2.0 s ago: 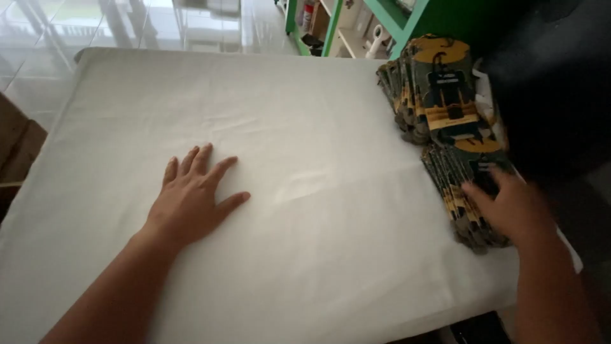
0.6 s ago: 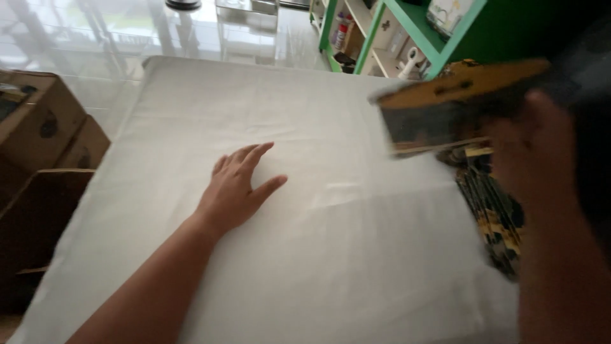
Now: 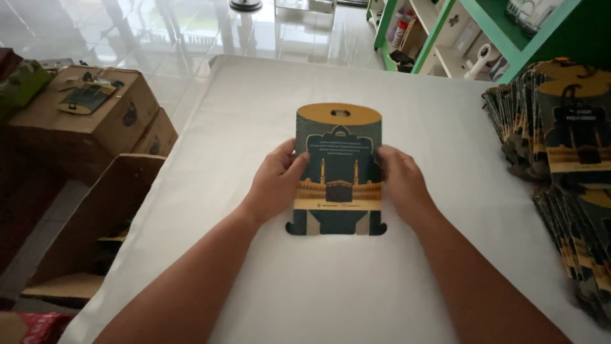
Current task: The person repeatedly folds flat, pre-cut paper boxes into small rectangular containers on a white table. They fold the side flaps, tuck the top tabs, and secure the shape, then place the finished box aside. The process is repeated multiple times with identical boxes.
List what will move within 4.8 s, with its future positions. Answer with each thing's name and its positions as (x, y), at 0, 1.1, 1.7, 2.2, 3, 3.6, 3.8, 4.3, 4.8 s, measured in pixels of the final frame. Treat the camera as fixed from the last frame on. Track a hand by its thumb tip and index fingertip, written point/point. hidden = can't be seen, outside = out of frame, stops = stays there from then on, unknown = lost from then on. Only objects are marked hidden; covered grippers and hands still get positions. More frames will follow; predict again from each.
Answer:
green and gold paper gift box: (338, 170) (344, 148) (339, 167) (342, 156) (353, 175) (350, 176) (349, 177) (345, 175) (355, 168)
left hand: (312, 152)/(323, 147) (319, 150)/(323, 143) (346, 211)/(319, 124) (339, 193)/(301, 121) (328, 178)/(331, 151) (326, 172)/(336, 167) (325, 171)/(336, 166) (311, 146)/(311, 127) (350, 197)/(344, 158)
right hand: (379, 153)/(367, 153) (359, 162)/(356, 157) (321, 204)/(352, 127) (341, 196)/(370, 139) (383, 177)/(368, 154) (375, 172)/(383, 160) (377, 172)/(386, 160) (377, 202)/(383, 174) (369, 199)/(396, 164)

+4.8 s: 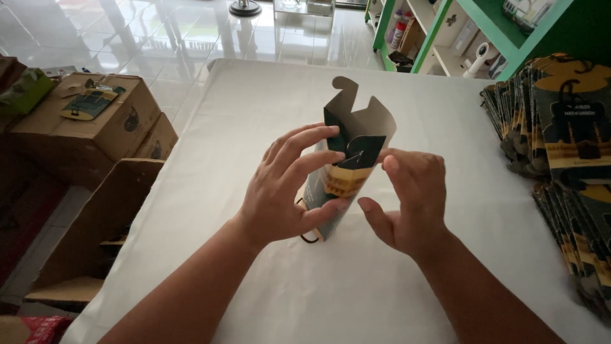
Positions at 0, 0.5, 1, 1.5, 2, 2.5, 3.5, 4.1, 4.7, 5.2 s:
green and gold paper gift box: (347, 167) (348, 171) (354, 171) (351, 170) (340, 173) (361, 163) (349, 169) (343, 171) (339, 166) (362, 164)
left hand: (344, 196)/(337, 157) (343, 203)/(333, 166) (346, 209)/(346, 193) (343, 207)/(340, 191) (304, 162)/(285, 105) (342, 190)/(344, 161) (350, 213)/(345, 198) (346, 210)/(336, 197) (354, 207)/(323, 180) (325, 175)/(330, 164)
right hand: (363, 198)/(387, 162) (361, 194)/(359, 172) (365, 195)/(350, 185) (362, 190)/(368, 186) (344, 213)/(387, 184) (403, 154)/(390, 136) (362, 206)/(369, 184) (366, 206)/(341, 190) (370, 216)/(348, 179) (367, 171)/(380, 157)

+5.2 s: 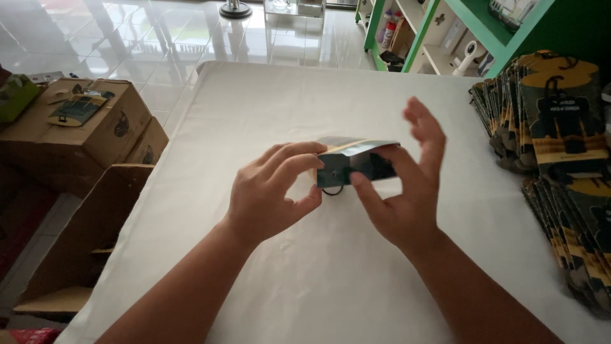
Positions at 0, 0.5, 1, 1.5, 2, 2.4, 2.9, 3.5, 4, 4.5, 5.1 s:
green and gold paper gift box: (351, 164) (346, 168) (345, 166) (345, 166) (329, 161) (332, 164) (322, 160) (333, 150) (330, 152) (330, 143) (337, 179)
left hand: (315, 176)/(319, 165) (330, 188)/(310, 183) (329, 187)/(312, 185) (328, 188)/(314, 184) (324, 180)/(327, 145) (328, 179)/(343, 157) (325, 178)/(328, 170) (312, 168)/(311, 142) (305, 171)/(302, 143) (323, 190)/(303, 142) (338, 224)/(331, 186)
right hand: (356, 171)/(369, 156) (349, 171)/(348, 170) (351, 181)/(354, 186) (351, 181)/(356, 185) (348, 177)/(342, 151) (352, 172)/(351, 168) (334, 186)/(336, 151) (355, 165)/(363, 147) (360, 171)/(363, 145) (345, 179)/(359, 156) (349, 201)/(353, 134)

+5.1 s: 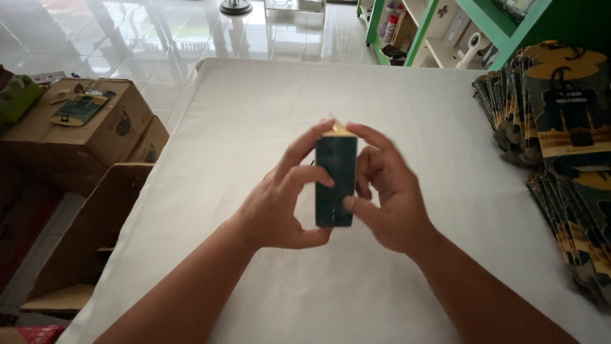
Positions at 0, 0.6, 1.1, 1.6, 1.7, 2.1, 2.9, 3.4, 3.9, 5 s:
green and gold paper gift box: (336, 176) (320, 160) (336, 174) (340, 173) (340, 173) (340, 176) (341, 172) (321, 153) (330, 150) (333, 159)
left hand: (337, 222)/(329, 183) (329, 201)/(314, 164) (334, 213)/(323, 187) (333, 217)/(320, 189) (336, 219)/(322, 189) (339, 216)/(331, 198) (341, 212)/(333, 193) (340, 194)/(311, 148) (305, 163)/(300, 119) (308, 168)/(307, 140)
right hand: (348, 198)/(352, 130) (337, 188)/(343, 138) (342, 188)/(347, 152) (358, 168)/(375, 157) (357, 168)/(373, 159) (370, 167)/(385, 154) (359, 170)/(380, 142) (313, 203)/(345, 143) (361, 174)/(357, 135) (362, 172)/(359, 143)

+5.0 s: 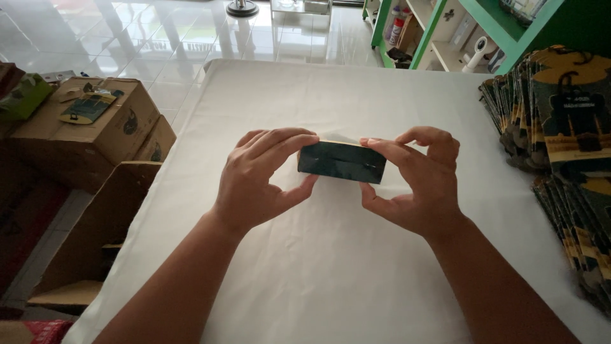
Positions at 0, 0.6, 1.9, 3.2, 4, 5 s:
green and gold paper gift box: (341, 160) (338, 161) (335, 152) (359, 145) (335, 164) (343, 169)
left hand: (316, 168)/(316, 140) (314, 171)/(322, 149) (317, 167)/(313, 141) (332, 186)/(304, 127) (339, 201)/(320, 143) (337, 201)/(326, 151)
right hand: (369, 173)/(367, 144) (362, 176)/(361, 152) (369, 160)/(362, 134) (367, 158)/(391, 123) (387, 192)/(374, 166) (475, 136)/(466, 134)

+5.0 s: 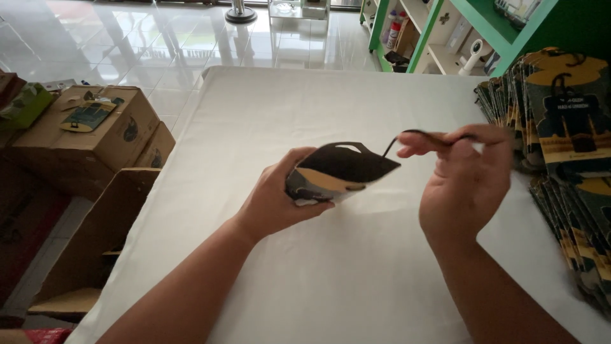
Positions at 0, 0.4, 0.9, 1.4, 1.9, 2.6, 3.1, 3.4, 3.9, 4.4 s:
green and gold paper gift box: (336, 174) (332, 178) stops
left hand: (332, 206)/(320, 156) (334, 208)/(323, 159) (329, 198)/(308, 154) (317, 178)/(321, 157) (317, 176)/(319, 160) (317, 175)/(318, 163) (310, 170)/(300, 164) stops
right hand: (462, 140)/(455, 138) (392, 173)/(359, 156) (362, 173)/(357, 156) (356, 173)/(350, 150) (351, 171)/(360, 154) (357, 167)/(352, 145) (354, 175)/(367, 162) (353, 177)/(369, 164) (354, 183)/(367, 169) (356, 179)/(373, 166)

